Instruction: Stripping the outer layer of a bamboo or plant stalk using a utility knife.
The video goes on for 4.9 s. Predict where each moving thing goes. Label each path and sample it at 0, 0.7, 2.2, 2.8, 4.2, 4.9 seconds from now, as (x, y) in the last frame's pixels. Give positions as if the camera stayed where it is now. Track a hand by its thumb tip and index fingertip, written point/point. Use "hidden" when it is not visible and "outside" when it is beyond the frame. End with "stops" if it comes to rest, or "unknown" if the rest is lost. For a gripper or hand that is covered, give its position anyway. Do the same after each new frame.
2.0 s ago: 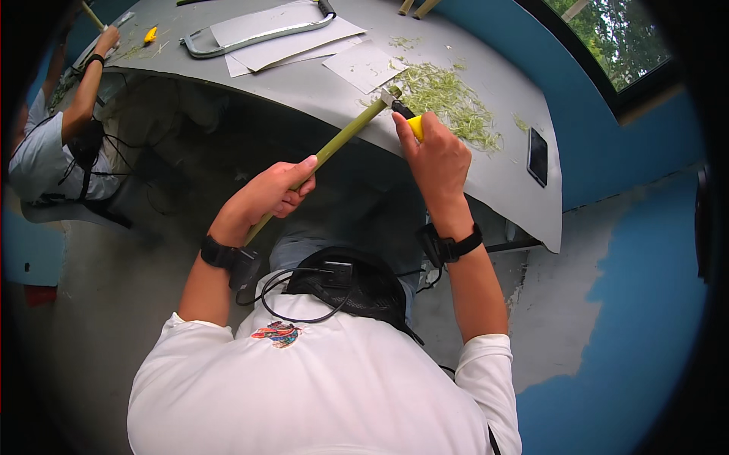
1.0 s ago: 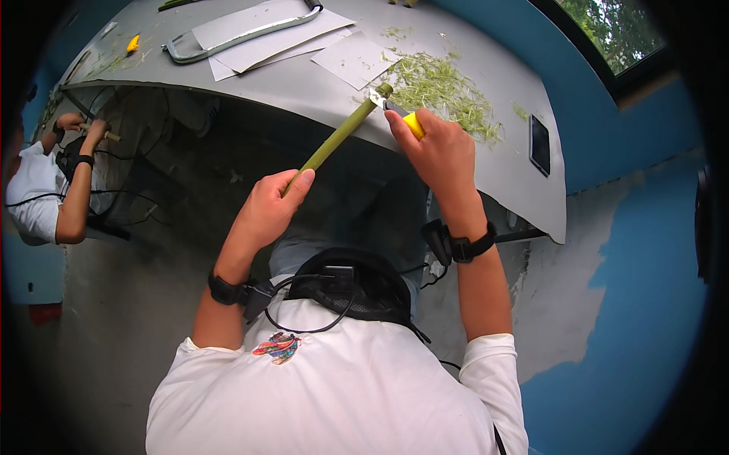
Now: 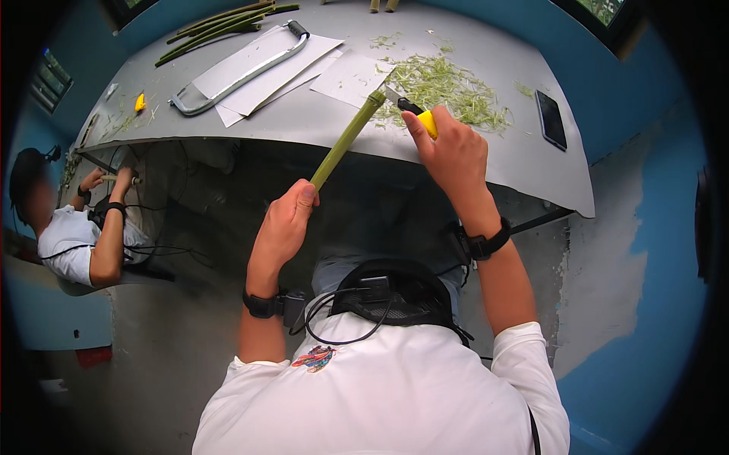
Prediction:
green bamboo stalk: (323, 172) (356, 130) (339, 144) (336, 146) (342, 143) (348, 134)
yellow and black utility knife: (425, 119) (471, 96) (413, 133) (379, 135) (389, 106) (407, 96)
left hand: (315, 189)/(310, 207) (343, 144)/(344, 171) (327, 152)/(336, 178) (326, 143)/(336, 174) (330, 142)/(339, 173) (332, 141)/(337, 171)
right hand: (405, 119)/(438, 134) (473, 91)/(466, 118) (403, 136)/(424, 141) (365, 141)/(403, 144) (367, 107)/(405, 119) (391, 94)/(427, 105)

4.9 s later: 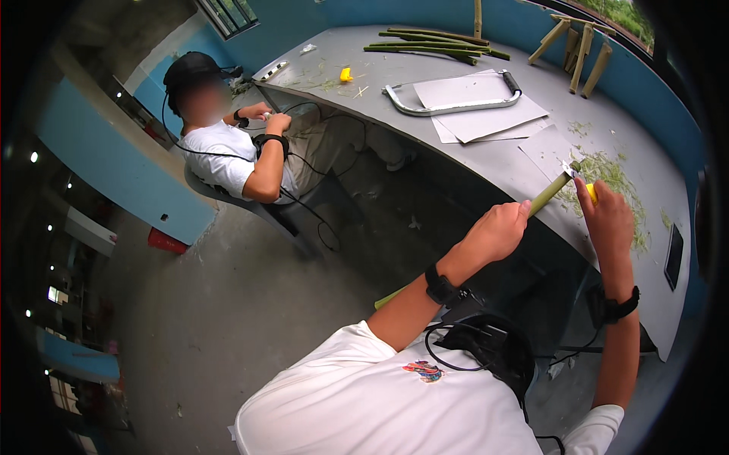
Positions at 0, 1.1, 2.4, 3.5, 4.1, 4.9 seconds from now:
green bamboo stalk: (539, 201) (536, 209) (525, 213) (520, 211) (525, 211) (528, 211)
yellow and black utility knife: (590, 190) (593, 198) (583, 209) stops
right hand: (580, 183)/(600, 204) (581, 192)/(600, 212) (570, 203)/(587, 224) (567, 205)/(585, 225) stops

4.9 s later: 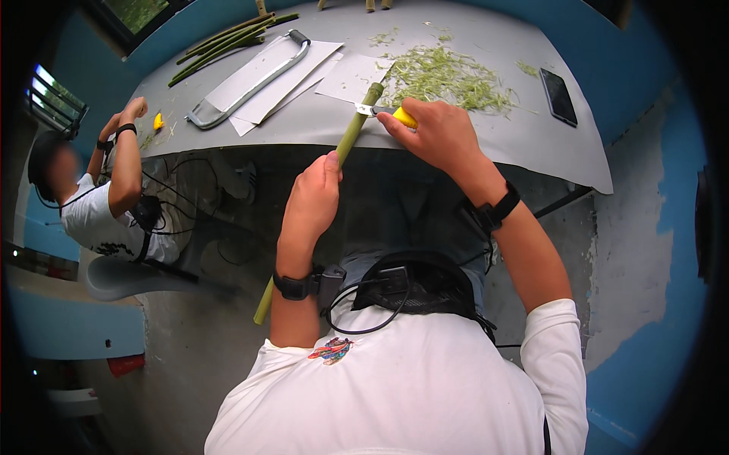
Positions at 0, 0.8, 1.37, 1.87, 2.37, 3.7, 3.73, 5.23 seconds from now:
yellow and black utility knife: (403, 116) (405, 110) (408, 107) (404, 110) (408, 102) (417, 67) (421, 65) (430, 101)
left hand: (334, 153)/(333, 180) (334, 153)/(331, 180) (330, 157)/(329, 187) (336, 154)/(332, 179) (327, 156)/(328, 186) (334, 157)/(334, 186) (334, 157)/(334, 186) (355, 171)/(335, 176)
right hand: (380, 120)/(416, 127) (383, 114)/(418, 123) (387, 109)/(420, 119) (385, 114)/(417, 120) (388, 109)/(419, 119) (398, 87)/(410, 84) (403, 85)/(415, 83) (410, 105)/(436, 110)

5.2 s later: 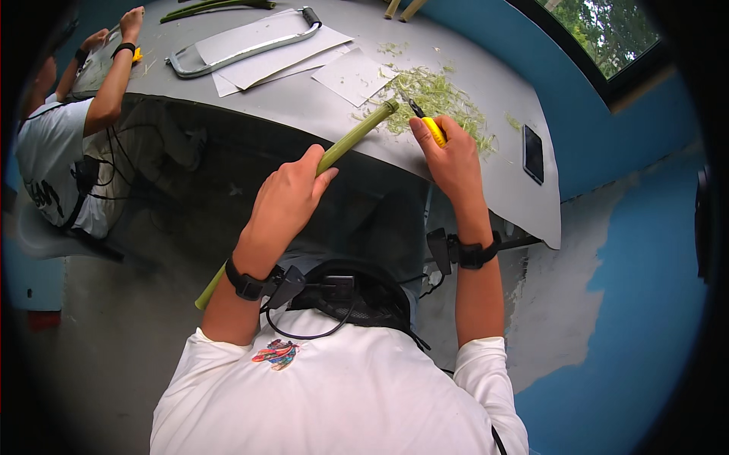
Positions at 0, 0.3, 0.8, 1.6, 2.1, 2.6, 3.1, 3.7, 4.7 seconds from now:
green bamboo stalk: (334, 154) (346, 152) (351, 151) (347, 149) (342, 146) (341, 148) (347, 144) (343, 145) (332, 154)
yellow and black utility knife: (429, 125) (420, 138) (417, 136) (432, 130) (420, 139) (427, 135) (420, 135) (419, 142) (439, 120)
left hand: (335, 171)/(311, 171) (337, 161)/(312, 179) (340, 153)/(321, 184) (334, 153)/(315, 187) (334, 149)/(308, 183) (332, 151)/(308, 187) (338, 152)/(312, 178) (339, 153)/(313, 176) (343, 156)/(314, 174)
right hand: (412, 123)/(430, 135) (399, 134)/(424, 152) (397, 135)/(424, 153) (406, 127)/(433, 147) (401, 137)/(429, 156) (408, 129)/(434, 151) (401, 132)/(427, 150) (401, 137)/(428, 156) (416, 115)/(445, 139)

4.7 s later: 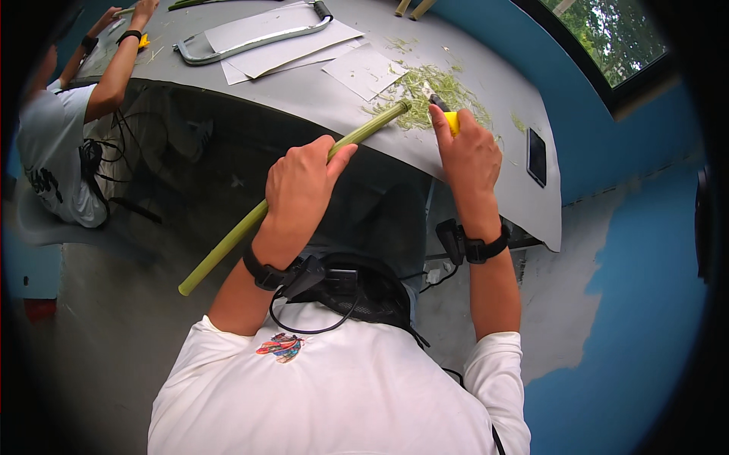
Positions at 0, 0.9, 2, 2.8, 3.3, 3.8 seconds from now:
yellow and black utility knife: (449, 118) (432, 122) (427, 129) (422, 127) (431, 128) (423, 132)
left hand: (354, 148)/(323, 164) (344, 152)/(314, 173) (336, 154)/(307, 176) (356, 148)/(326, 162) (331, 141)/(313, 157) (342, 153)/(323, 160)
right hand: (427, 112)/(454, 137) (412, 120)/(436, 141) (409, 123)/(436, 142) (403, 121)/(430, 141) (414, 119)/(437, 142) (404, 126)/(431, 149)

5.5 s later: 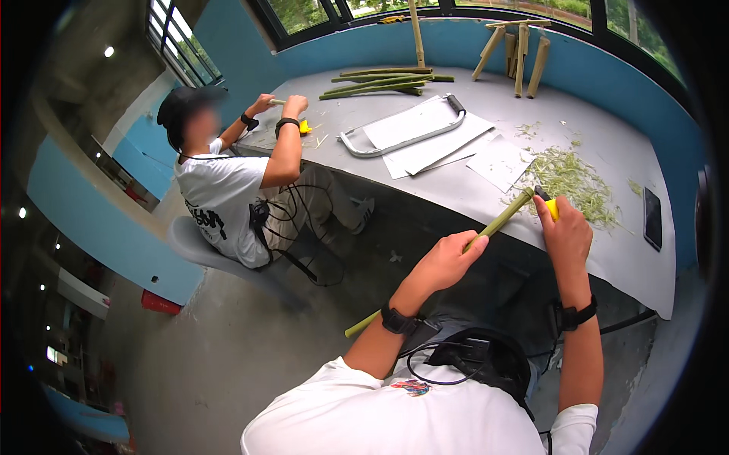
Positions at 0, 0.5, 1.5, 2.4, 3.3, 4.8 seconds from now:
green bamboo stalk: (490, 230) (488, 222) (482, 213) (486, 216) (472, 221) (485, 209)
yellow and black utility knife: (550, 206) (552, 205) (553, 209) (536, 208) (545, 200) (535, 211)
left hand: (486, 237)/(470, 251) (479, 223)/(465, 249) (479, 222)/(462, 236) (480, 221)/(459, 245) (463, 222)/(453, 256) (480, 218)/(463, 247)
right hand: (535, 203)/(557, 220) (541, 201)/(560, 217) (540, 202)/(559, 219) (520, 207)/(543, 221) (529, 197)/(551, 213) (520, 207)/(544, 223)

